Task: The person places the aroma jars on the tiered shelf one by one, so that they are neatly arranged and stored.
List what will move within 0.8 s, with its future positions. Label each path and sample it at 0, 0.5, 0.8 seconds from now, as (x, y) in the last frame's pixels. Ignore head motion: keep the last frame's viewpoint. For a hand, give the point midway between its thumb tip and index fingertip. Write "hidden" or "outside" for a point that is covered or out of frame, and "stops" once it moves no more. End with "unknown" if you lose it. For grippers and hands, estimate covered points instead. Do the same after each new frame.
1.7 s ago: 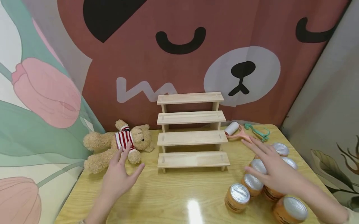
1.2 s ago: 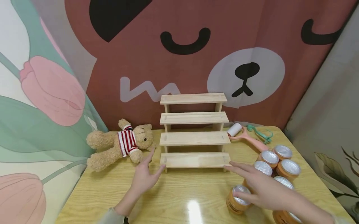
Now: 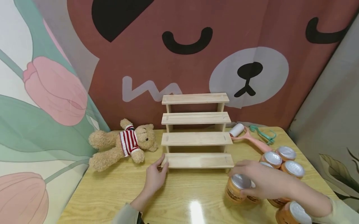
orange aroma jar with silver lid: (238, 187) (227, 135) (222, 116)
right hand: (233, 187) (227, 132) (222, 112)

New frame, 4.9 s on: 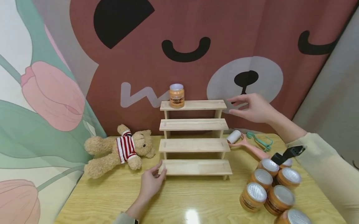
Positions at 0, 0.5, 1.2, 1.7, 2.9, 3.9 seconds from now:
orange aroma jar with silver lid: (253, 197) (253, 197) (253, 197) (253, 197) (248, 163) (228, 114)

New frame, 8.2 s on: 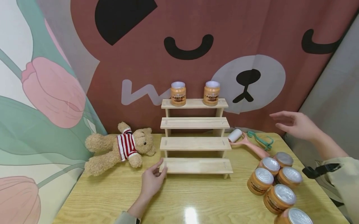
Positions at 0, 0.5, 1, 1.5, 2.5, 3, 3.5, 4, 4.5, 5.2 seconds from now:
orange aroma jar with silver lid: (283, 161) (283, 161) (283, 161) (282, 160) (281, 145) (266, 131) (252, 125) (235, 119) (214, 116) (186, 115)
right hand: (274, 120) (277, 138) (277, 151) (277, 158) (281, 139) (266, 125) (253, 117) (235, 111) (213, 108) (184, 108)

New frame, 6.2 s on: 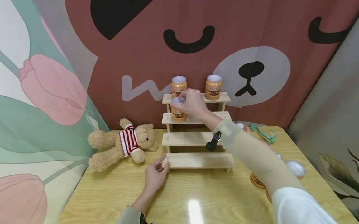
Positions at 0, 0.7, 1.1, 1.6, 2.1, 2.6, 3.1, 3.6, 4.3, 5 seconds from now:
orange aroma jar with silver lid: hidden hidden (271, 161) (271, 161) (271, 160) (271, 159) (267, 148) (252, 132) (234, 112) (218, 108)

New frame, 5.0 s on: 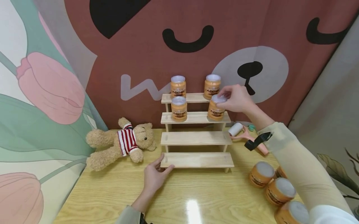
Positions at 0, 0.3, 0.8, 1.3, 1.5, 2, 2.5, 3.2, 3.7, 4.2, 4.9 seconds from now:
orange aroma jar with silver lid: (261, 174) (261, 174) (261, 174) (261, 174) (261, 174) (261, 174) (261, 174) (261, 174) (261, 174) (260, 174) (249, 153)
right hand: (220, 101) (219, 102) (219, 102) (223, 101) (230, 102) (247, 115) (255, 140) (257, 160) (257, 168) (258, 172) (250, 149)

